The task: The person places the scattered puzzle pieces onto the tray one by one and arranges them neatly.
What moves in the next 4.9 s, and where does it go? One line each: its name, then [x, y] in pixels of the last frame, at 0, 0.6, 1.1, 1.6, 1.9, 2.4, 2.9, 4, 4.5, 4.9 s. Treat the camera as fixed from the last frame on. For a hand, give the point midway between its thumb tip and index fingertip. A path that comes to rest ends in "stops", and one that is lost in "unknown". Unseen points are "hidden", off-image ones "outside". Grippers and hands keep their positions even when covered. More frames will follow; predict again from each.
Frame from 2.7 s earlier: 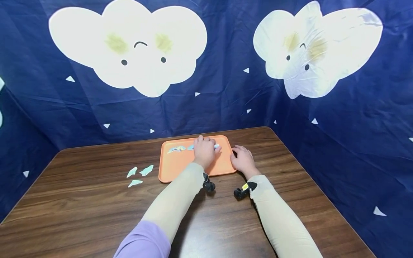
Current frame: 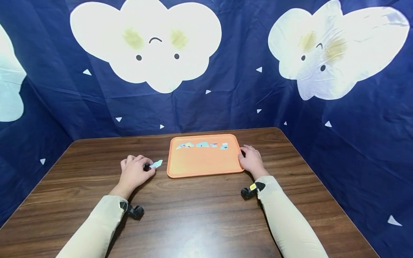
wide light blue puzzle piece: [156, 164] [156, 165] [156, 164] [165, 161] [175, 160] [194, 160] [209, 158] [220, 155] stops
left hand: [147, 167] [148, 166] [148, 166] [157, 164] [168, 163] [188, 161] [202, 160] [213, 156] stops

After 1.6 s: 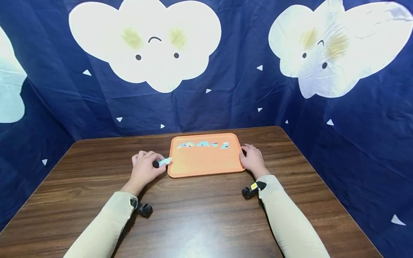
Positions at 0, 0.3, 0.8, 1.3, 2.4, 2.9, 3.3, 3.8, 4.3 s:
wide light blue puzzle piece: [165, 161] [175, 160] [195, 159] [209, 157] [221, 154] stops
left hand: [158, 164] [169, 163] [189, 161] [203, 159] [214, 156] [216, 155] [213, 153] [195, 154] [173, 160]

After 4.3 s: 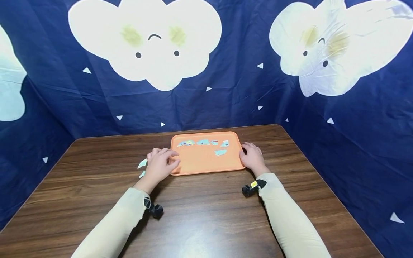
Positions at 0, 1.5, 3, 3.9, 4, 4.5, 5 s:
triangular light blue puzzle piece: [142, 174] [147, 173] [182, 157] [199, 152] [201, 152] [205, 152] [207, 152]
left hand: [173, 159] [139, 175] [175, 158] [194, 154] [195, 153] [199, 152] [202, 152]

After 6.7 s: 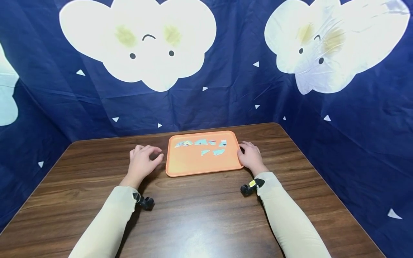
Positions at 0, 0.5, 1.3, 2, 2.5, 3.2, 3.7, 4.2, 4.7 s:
jagged light blue puzzle piece: hidden hidden [142, 163] [145, 166] [146, 166] [160, 161] [174, 158] [183, 156] [190, 155]
left hand: [155, 154] [138, 159] [136, 163] [137, 165] [140, 167] [154, 163] [169, 160] [178, 158] [185, 156]

